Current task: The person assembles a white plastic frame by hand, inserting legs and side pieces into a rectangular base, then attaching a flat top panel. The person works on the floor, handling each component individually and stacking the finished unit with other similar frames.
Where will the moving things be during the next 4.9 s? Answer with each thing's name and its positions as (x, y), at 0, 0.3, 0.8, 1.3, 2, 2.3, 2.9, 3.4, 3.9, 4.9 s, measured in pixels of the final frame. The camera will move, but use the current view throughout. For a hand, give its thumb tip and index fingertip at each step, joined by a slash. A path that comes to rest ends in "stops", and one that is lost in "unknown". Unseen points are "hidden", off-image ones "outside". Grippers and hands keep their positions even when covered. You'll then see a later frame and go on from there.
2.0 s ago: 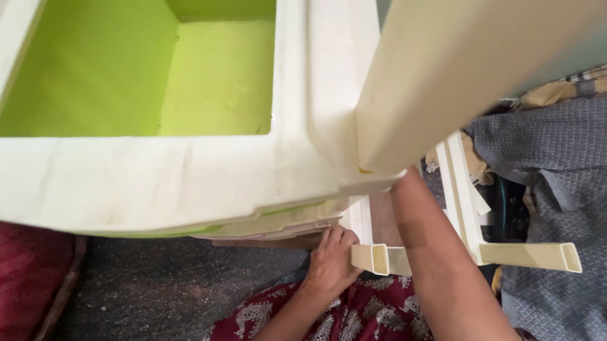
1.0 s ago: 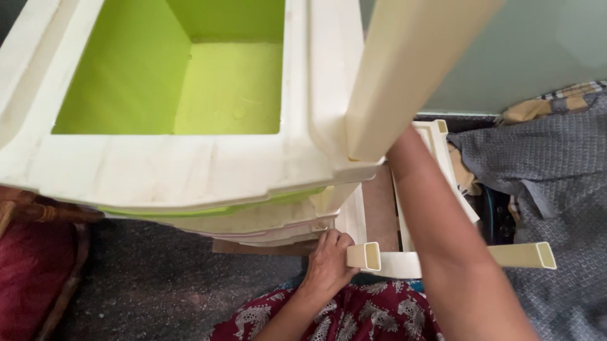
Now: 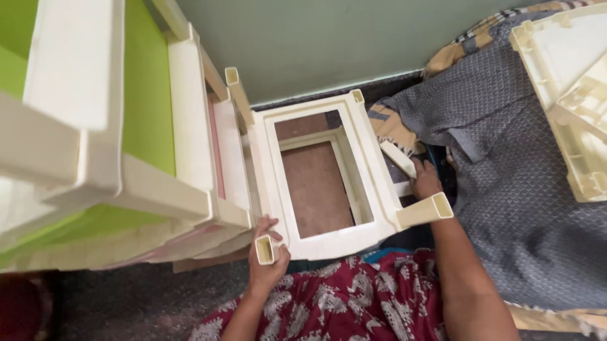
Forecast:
white plastic rack base with legs: (321, 178) (321, 173) (328, 174) (324, 176) (325, 175) (322, 173) (323, 174) (320, 171) (325, 173) (328, 166)
cream plastic leg: (399, 159) (402, 162) (477, 92) (392, 68) (392, 67) (390, 65) (374, 66) (387, 61) (382, 62) (372, 45)
left hand: (282, 246)/(275, 227) (287, 244)/(284, 240) (298, 246)/(289, 238) (297, 247)/(287, 239) (297, 247)/(288, 239) (298, 246)/(288, 238) (294, 248)/(288, 240) (294, 248)/(286, 241) (299, 245)/(290, 233) (298, 217)/(273, 202)
right hand: (412, 177)/(413, 157) (409, 187)/(417, 169) (517, 90)/(520, 84) (396, 51)/(406, 34) (403, 56)/(410, 34) (394, 54)/(398, 31) (370, 68)/(365, 25) (378, 68)/(380, 28) (362, 100)/(382, 50) (463, 167)/(439, 168)

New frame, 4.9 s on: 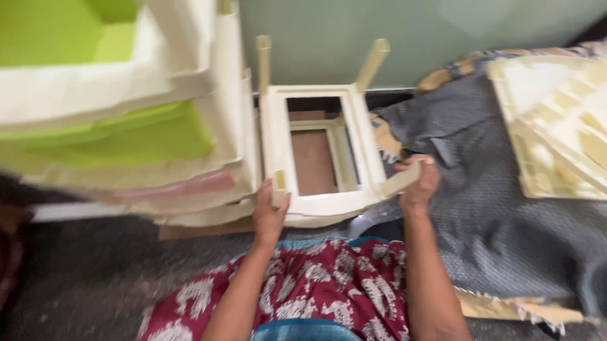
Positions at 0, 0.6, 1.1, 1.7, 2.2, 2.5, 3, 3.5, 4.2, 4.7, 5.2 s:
white plastic rack base with legs: (322, 152) (330, 154) (326, 154) (317, 149) (311, 159) (311, 159) (311, 160) (312, 160) (311, 159) (325, 157) (336, 157)
white rectangular open frame: (574, 128) (574, 128) outside (488, 91) (350, 94) (340, 105) (332, 100) (332, 104) (322, 104) (335, 108) (337, 109)
left hand: (290, 195)/(270, 180) (287, 218)/(268, 201) (285, 218)/(268, 203) (286, 199)/(262, 176) (286, 186)/(272, 168) (286, 190)/(272, 168) (288, 192)/(273, 168) (289, 189)/(272, 166) (284, 191)/(262, 161) (287, 197)/(277, 178) (289, 197)/(278, 180)
right hand: (432, 160)/(413, 162) (590, 176)/(574, 165) (592, 156)/outside (474, 170)/(499, 158) (383, 168)/(374, 158) (381, 170)/(359, 160) (375, 166)/(354, 158) (379, 170)/(352, 162) (356, 205)/(373, 151) (245, 138)/(271, 97) (263, 150)/(284, 105)

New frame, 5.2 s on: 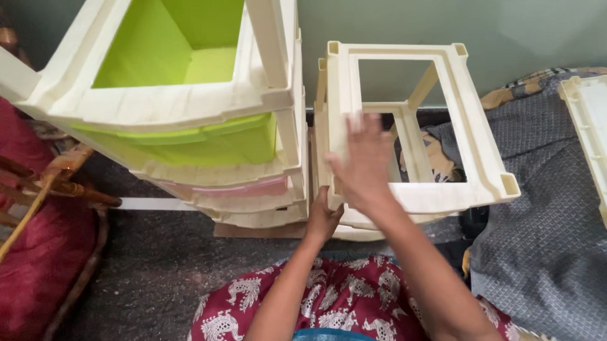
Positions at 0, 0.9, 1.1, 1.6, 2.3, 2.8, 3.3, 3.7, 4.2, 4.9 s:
white plastic rack base with legs: (394, 170) (398, 166) (401, 161) (412, 158) (402, 162) (401, 169) (406, 180) (395, 175) (392, 171) (392, 180)
white rectangular open frame: (412, 123) (419, 125) (417, 125) (416, 125) (404, 132) (412, 137) (419, 158) (416, 151) (421, 149) (409, 153)
left hand: (343, 205)/(333, 188) (451, 199)/(478, 173) (443, 200)/(477, 171) (437, 201)/(472, 174) (432, 207)/(462, 180) (446, 218)/(459, 190) (437, 248)/(458, 225) (460, 234)/(461, 219) (457, 235)/(457, 217) (365, 249)/(332, 222)
right hand: (333, 158)/(356, 117) (482, 188)/(467, 176) (485, 191)/(465, 179) (531, 180)/(504, 165) (509, 150)/(533, 125) (490, 179)/(470, 169) (487, 141)/(516, 120) (529, 44)/(543, 25) (469, 66)/(480, 58) (466, 181)/(445, 179)

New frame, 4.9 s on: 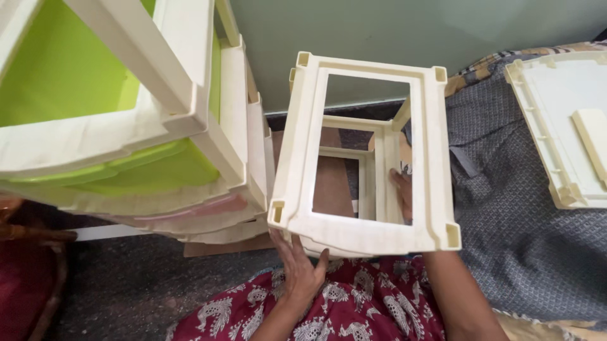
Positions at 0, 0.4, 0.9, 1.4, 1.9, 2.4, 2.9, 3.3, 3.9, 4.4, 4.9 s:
white plastic rack base with legs: (351, 180) (361, 170) (352, 160) (359, 161) (385, 163) (349, 161) (345, 170) (351, 169) (347, 170) (347, 170) (341, 164)
cream plastic leg: (402, 115) hidden hidden hidden (489, 183) (380, 219) (363, 230) (366, 230) (368, 231) (368, 230) (335, 219)
white rectangular open frame: (365, 152) (379, 120) (373, 115) (376, 136) (413, 89) (368, 108) (376, 118) (382, 119) (382, 119) (380, 119) (375, 114)
left hand: (329, 252)/(290, 229) (320, 199)/(284, 169) (377, 223)/(349, 197) (347, 243)/(341, 226) (313, 187)/(304, 170) (353, 246)/(342, 207) (366, 243)/(356, 216) stops
right hand: (422, 175)/(403, 174) (430, 175)/(416, 170) (394, 183)/(395, 182) (452, 165)/(465, 155) (464, 169)/(479, 164) (376, 218)/(382, 198) (373, 237)/(386, 211) (388, 231)/(390, 209) (394, 234)/(399, 223) (423, 231)/(414, 191) (396, 181)/(406, 145)

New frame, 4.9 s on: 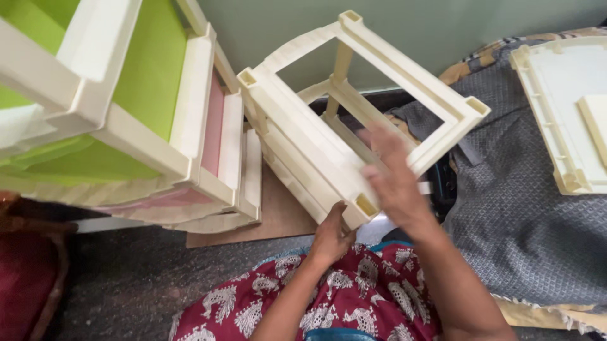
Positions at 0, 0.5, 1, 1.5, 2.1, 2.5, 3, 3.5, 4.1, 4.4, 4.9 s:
white plastic rack base with legs: (327, 156) (343, 153) (328, 152) (334, 146) (328, 148) (327, 150) (319, 151) (327, 150) (335, 151) (337, 154) (328, 154)
cream plastic leg: (320, 210) (287, 200) (256, 189) (256, 189) (256, 189) (256, 189) (256, 189) (271, 189) (291, 198) (283, 201) hidden
white rectangular open frame: (358, 104) (341, 117) (320, 106) (329, 102) (323, 101) (327, 106) (324, 105) (333, 105) (348, 103) (345, 105) (338, 111)
left hand: (352, 236)/(342, 206) (326, 240)/(325, 222) (291, 205)/(273, 192) (351, 174)/(363, 149) (341, 174)/(357, 156) (338, 175)/(354, 159) (347, 185)/(351, 150) (285, 198)/(256, 178) (295, 218)/(277, 193) (297, 219)/(275, 196) (291, 223)/(274, 210)
right hand: (374, 170)/(383, 134) (434, 156)/(449, 135) (383, 183)/(388, 167) (377, 187)/(378, 171) (373, 185)/(375, 173) (399, 193)/(415, 162) (389, 126)/(415, 102) (385, 189)/(391, 178) (399, 179)/(404, 166) (392, 186)/(398, 170) (388, 188)/(390, 176)

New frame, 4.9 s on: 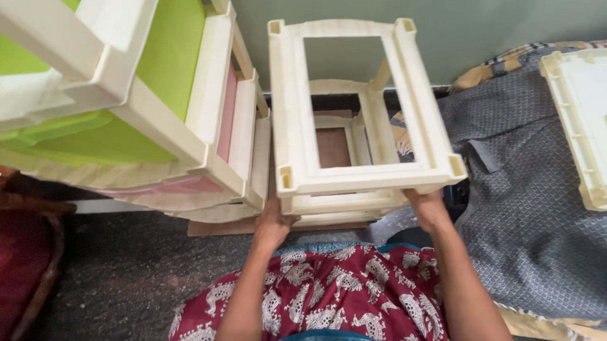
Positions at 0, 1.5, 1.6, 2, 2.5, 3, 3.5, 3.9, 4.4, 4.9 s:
white plastic rack base with legs: (343, 147) (334, 149) (334, 149) (334, 149) (334, 149) (332, 149) (327, 149) (333, 152) (340, 149) (340, 149)
cream plastic leg: hidden hidden (595, 165) (304, 242) (331, 242) (365, 182) (287, 158) (276, 157) (286, 151) (286, 151)
cream plastic leg: hidden hidden (566, 149) (283, 243) (269, 239) (253, 215) (268, 206) (268, 206) (276, 237) (367, 256)
left hand: (300, 217)/(282, 203) (299, 223)/(290, 219) (312, 230)/(303, 219) (312, 246)/(304, 217) (289, 235)/(290, 214) (284, 210)/(268, 191) (293, 205)/(283, 182) (292, 204)/(281, 182) (290, 235)/(297, 220) (315, 248)/(294, 218)

